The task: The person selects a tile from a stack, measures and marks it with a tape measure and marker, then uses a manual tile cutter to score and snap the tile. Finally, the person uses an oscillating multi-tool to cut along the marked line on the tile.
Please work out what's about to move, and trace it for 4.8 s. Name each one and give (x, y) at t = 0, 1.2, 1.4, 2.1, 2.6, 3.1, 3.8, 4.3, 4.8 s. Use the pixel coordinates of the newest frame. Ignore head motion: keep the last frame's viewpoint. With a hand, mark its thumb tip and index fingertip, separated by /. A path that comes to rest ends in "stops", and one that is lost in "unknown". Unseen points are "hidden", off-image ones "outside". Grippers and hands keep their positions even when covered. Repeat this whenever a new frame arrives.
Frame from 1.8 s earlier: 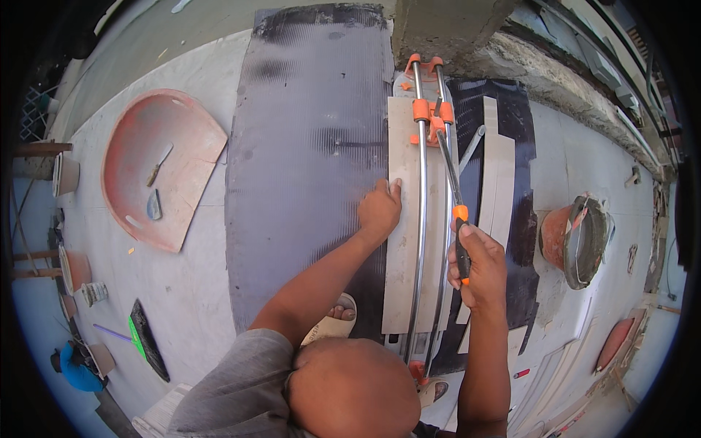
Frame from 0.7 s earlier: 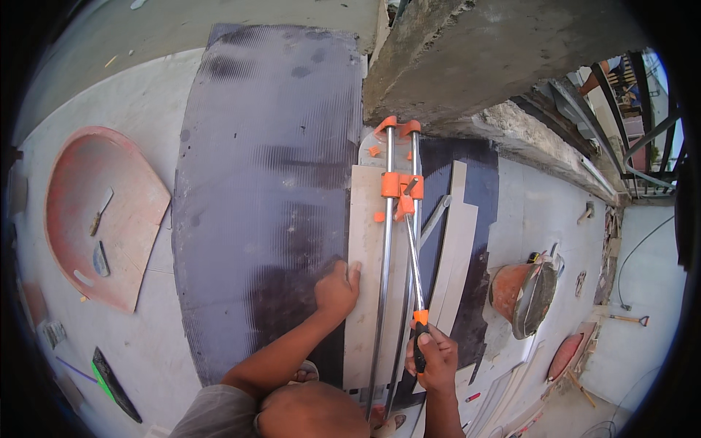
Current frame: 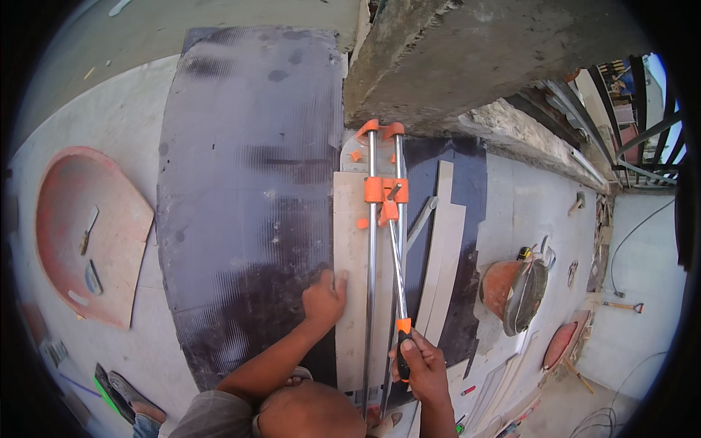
beige ceramic tile: (357, 283) (343, 280) (341, 278) (344, 281) (346, 282) stops
tile cutter's sliding lever with orange and black grip: (400, 293) (380, 298) (378, 298) (385, 284) (387, 282) (385, 284) (397, 238) (390, 239) (387, 241)
left hand: (343, 276)/(331, 284) (340, 294)/(321, 289) (343, 293)/(321, 288) (322, 189)/(310, 201) (335, 179)/(326, 190) (337, 182)/(328, 194) (341, 179)/(333, 191) stops
right hand: (406, 340)/(400, 325) (387, 350)/(396, 325) (386, 348)/(397, 323) (392, 338)/(403, 312) (393, 337)/(403, 311) (389, 336)/(403, 311) (406, 281)/(414, 255) (390, 278)/(392, 285) (385, 276)/(388, 289)

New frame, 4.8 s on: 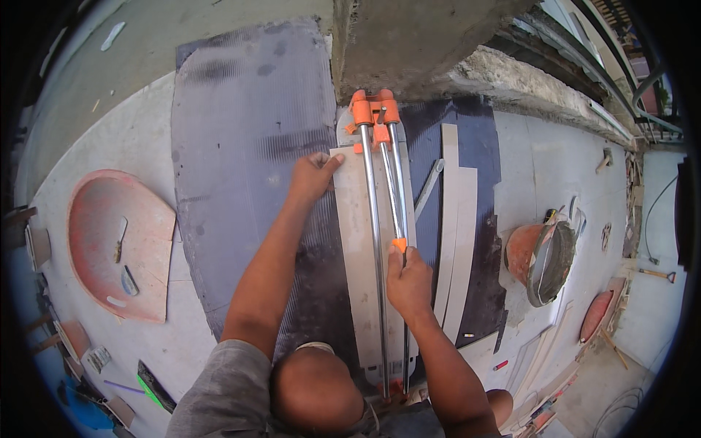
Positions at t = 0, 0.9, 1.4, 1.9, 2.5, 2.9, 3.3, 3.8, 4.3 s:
beige ceramic tile: (363, 257) (348, 256) (318, 290) (258, 356) hidden hidden outside (561, 432) (570, 389)
tile cutter's sliding lever with orange and black grip: (395, 211) (399, 213) (420, 311) stops
left hand: (341, 155)/(335, 166) (303, 159)/(308, 164) (222, 187)/(236, 188) (58, 247)/(77, 223) unknown
right hand: (391, 247)/(397, 260) (394, 244)/(392, 249) (461, 325)/(464, 312) (484, 412)/(478, 415) outside outside outside outside outside

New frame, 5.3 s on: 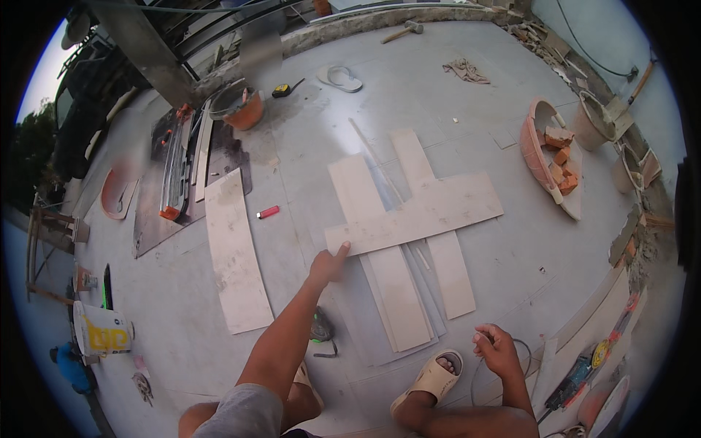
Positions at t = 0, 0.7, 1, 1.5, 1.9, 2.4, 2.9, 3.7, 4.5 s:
beige ceramic tile: (418, 217) (413, 208) (414, 214) (420, 215) (450, 205) stops
blue angle grinder with yellow disc: (575, 379) (580, 359) (582, 357) (581, 329) (504, 272) (422, 258) (390, 230) stops
left hand: (346, 244)/(331, 261) (326, 253)/(311, 250) (332, 271)/(316, 260) (344, 249)/(340, 252) (383, 251)/(372, 243) (420, 329)/(406, 296) (391, 296)/(376, 273) (366, 251)/(370, 237) (364, 251)/(371, 239)
right hand: (479, 338)/(478, 332) (559, 378)/(571, 383) (563, 371)/(577, 371) (564, 353)/(564, 346) (492, 312)/(494, 296) (410, 290)/(418, 275) (375, 258)/(391, 249) stops

